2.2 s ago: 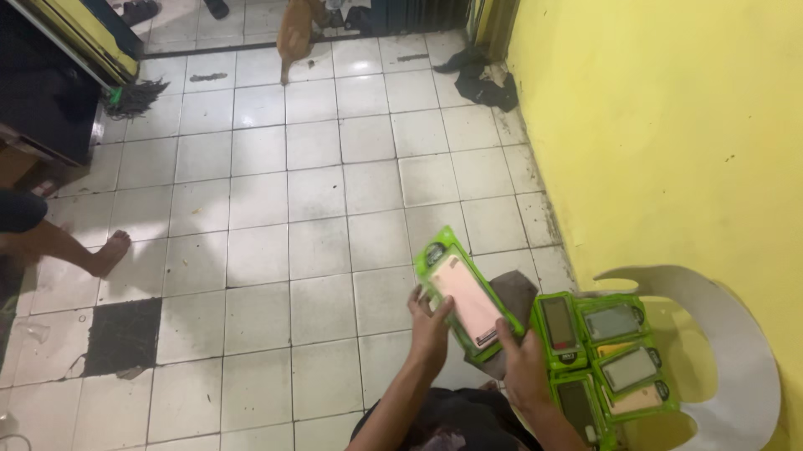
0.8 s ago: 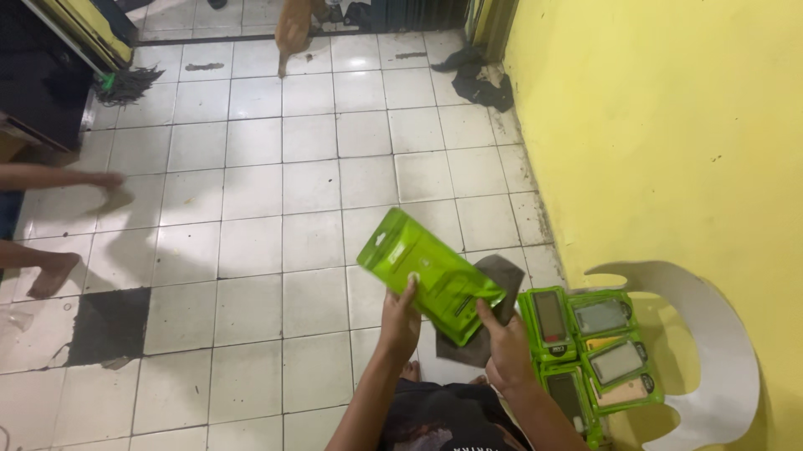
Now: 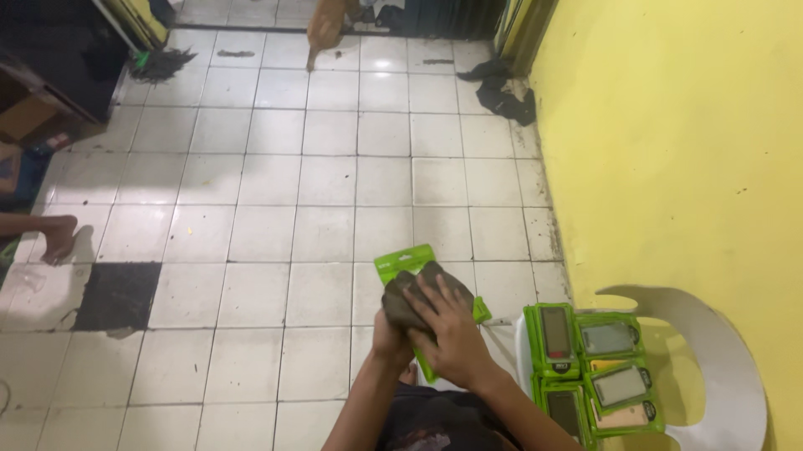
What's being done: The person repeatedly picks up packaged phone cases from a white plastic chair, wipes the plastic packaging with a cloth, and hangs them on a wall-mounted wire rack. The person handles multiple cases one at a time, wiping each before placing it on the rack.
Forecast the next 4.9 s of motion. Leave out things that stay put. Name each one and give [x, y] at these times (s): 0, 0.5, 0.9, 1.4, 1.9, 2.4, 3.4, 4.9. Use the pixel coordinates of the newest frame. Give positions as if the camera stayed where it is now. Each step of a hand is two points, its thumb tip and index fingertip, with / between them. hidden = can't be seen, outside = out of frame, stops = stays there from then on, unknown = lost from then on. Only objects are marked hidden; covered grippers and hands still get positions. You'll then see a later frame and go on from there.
pink phone case in green packaging: [415, 294] [400, 295] [419, 290] [386, 292] [413, 286] [399, 298] [503, 303] [514, 373]
dark grey-brown cloth: [424, 301] [415, 328] [473, 300] [492, 304] [414, 297] [416, 337] [533, 322] [644, 368]
left hand: [396, 291]/[417, 276] [368, 282]/[407, 274] [388, 288]/[398, 272] [358, 282]/[368, 273] [382, 288]/[410, 275] [371, 286]/[394, 279] [475, 293]/[506, 290] [508, 341]/[521, 340]
right hand: [412, 332]/[404, 288] [424, 356]/[396, 323] [456, 309]/[451, 306] [500, 301]/[491, 293] [389, 341]/[394, 293] [424, 362]/[400, 329] [517, 368]/[526, 304] [636, 375]/[631, 382]

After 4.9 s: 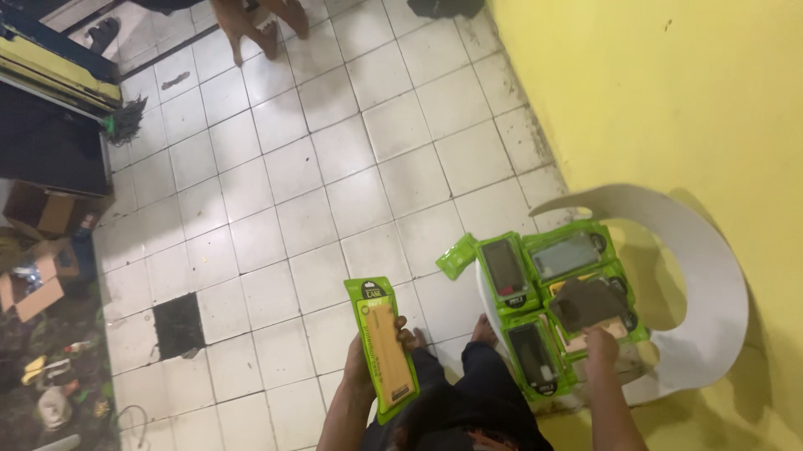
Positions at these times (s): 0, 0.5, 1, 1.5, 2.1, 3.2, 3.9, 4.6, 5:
pink phone case in green packaging: [383, 348] [366, 318] [290, 227] [240, 50] outside hidden hidden hidden hidden
dark grey-brown cloth: [590, 303] [576, 324] stops
left hand: [376, 318]/[393, 314] [355, 302]/[344, 278] [280, 217]/[276, 197] [258, 80]/[247, 58] outside unknown
right hand: [582, 312]/[579, 319] [423, 301]/[410, 289] [310, 219]/[314, 208] [256, 84]/[259, 79] outside unknown

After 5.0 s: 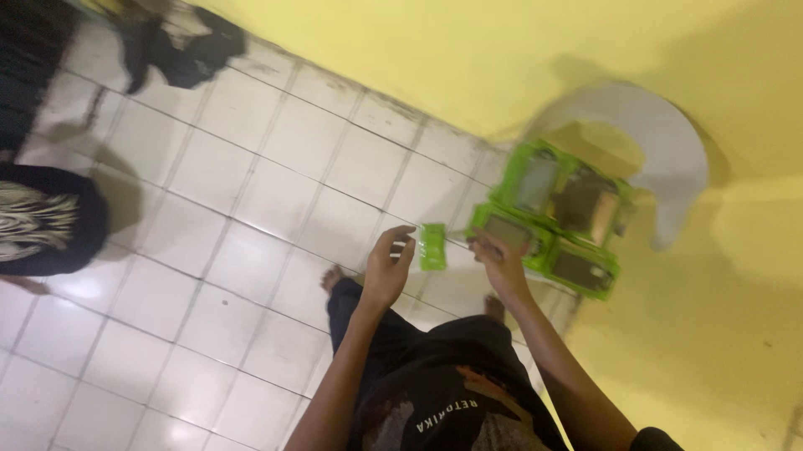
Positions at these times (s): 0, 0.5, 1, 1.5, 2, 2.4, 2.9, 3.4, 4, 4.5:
black and red phone case in green packaging: [507, 234] [519, 228] [525, 236] [587, 312] [497, 356] [471, 388] [481, 402] [424, 435] [454, 423] [431, 441]
dark grey-brown cloth: [581, 203] [601, 197] [607, 207] [634, 243] [552, 419] [550, 407] outside outside outside outside
left hand: [412, 243]/[411, 229] [536, 244]/[554, 213] [542, 245]/[563, 215] [619, 293]/[586, 258] [495, 439]/[513, 365] outside/[446, 430] outside/[484, 437] outside outside outside
right hand: [474, 241]/[478, 229] [594, 211]/[626, 200] [610, 218]/[622, 208] [647, 267]/[644, 247] outside/[578, 444] outside/[532, 422] outside outside outside outside

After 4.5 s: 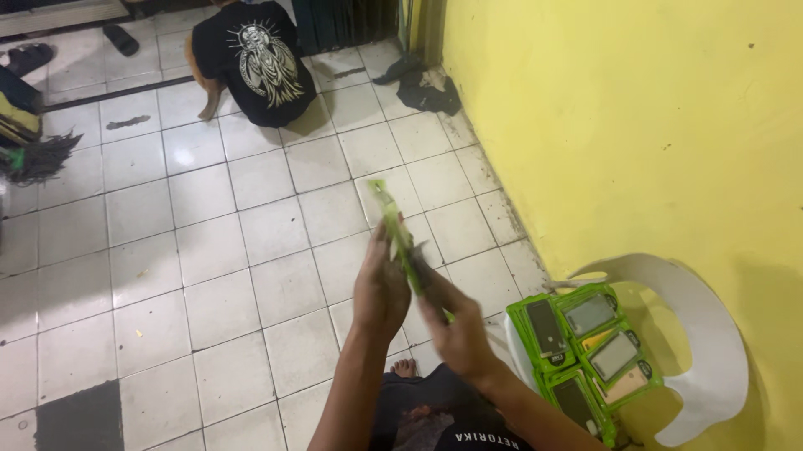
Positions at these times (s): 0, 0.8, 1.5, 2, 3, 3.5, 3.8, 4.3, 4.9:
black and red phone case in green packaging: [404, 248] [412, 278] [450, 259] [524, 306] [454, 215] [415, 88] [396, 20] outside outside
dark grey-brown cloth: [420, 269] [418, 232] [487, 312] [578, 351] [581, 325] stops
left hand: [376, 242]/[392, 217] [386, 254]/[416, 241] [438, 236]/[453, 241] [518, 277]/[518, 286] [435, 195]/[440, 195] [409, 61]/[407, 56] outside outside outside
right hand: [422, 300]/[421, 270] [395, 266]/[402, 218] [503, 327]/[500, 308] [595, 349]/[596, 347] [477, 177]/[473, 177] [430, 66]/[430, 61] [406, 4]/[407, 1] outside outside

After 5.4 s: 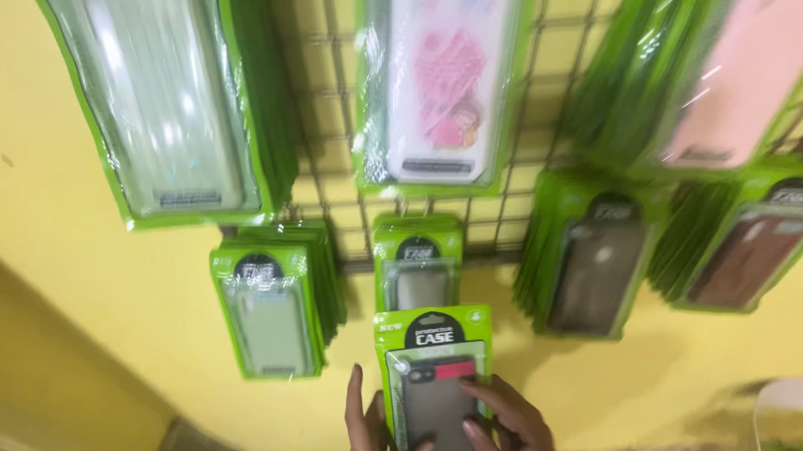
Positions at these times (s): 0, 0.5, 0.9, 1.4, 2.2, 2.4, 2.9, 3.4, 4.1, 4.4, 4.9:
black and red phone case in green packaging: [437, 395] [739, 80] [641, 66] [604, 117] hidden hidden hidden hidden hidden hidden hidden
left hand: [431, 435]/[359, 366] [755, 130]/[739, 20] [666, 118]/[646, 29] [630, 352]/[627, 315] outside outside outside outside outside outside outside
right hand: [468, 418]/[466, 381] outside [689, 110]/[713, 33] [720, 335]/[723, 297] outside outside outside outside outside outside unknown

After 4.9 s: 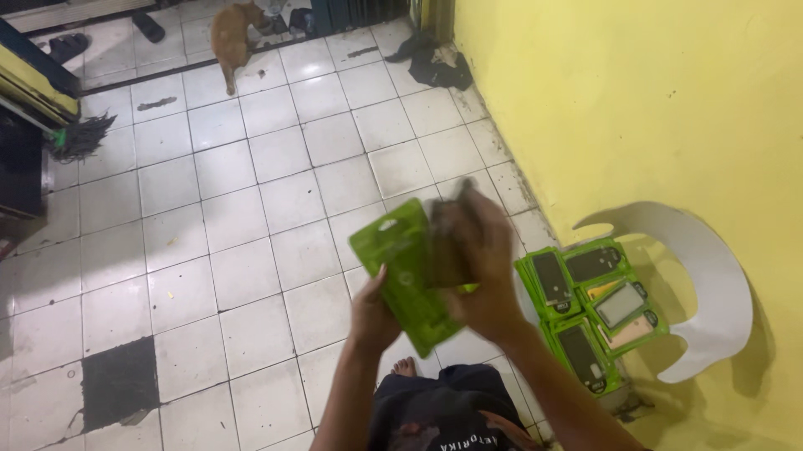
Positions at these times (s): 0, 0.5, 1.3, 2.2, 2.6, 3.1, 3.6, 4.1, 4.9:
blue-grey phone case in green packaging: [408, 278] [378, 291] [395, 255] [528, 240] [559, 257] [548, 253] [471, 215] [396, 145] outside
dark grey-brown cloth: [454, 238] [390, 323] [504, 264] [583, 301] [577, 299] [569, 299] [572, 315] [572, 315] hidden
left hand: [381, 263]/[405, 250] [344, 257]/[380, 248] [368, 251]/[389, 245] [504, 221]/[515, 234] [535, 241]/[545, 257] [524, 236]/[537, 251] [457, 217]/[455, 210] [386, 151]/[391, 145] outside
right hand: [438, 273]/[453, 221] [388, 367]/[380, 301] [492, 273]/[505, 241] [589, 287]/[588, 293] [591, 286]/[592, 291] [587, 312]/[603, 314] [520, 251]/[513, 249] [420, 165]/[420, 161] outside

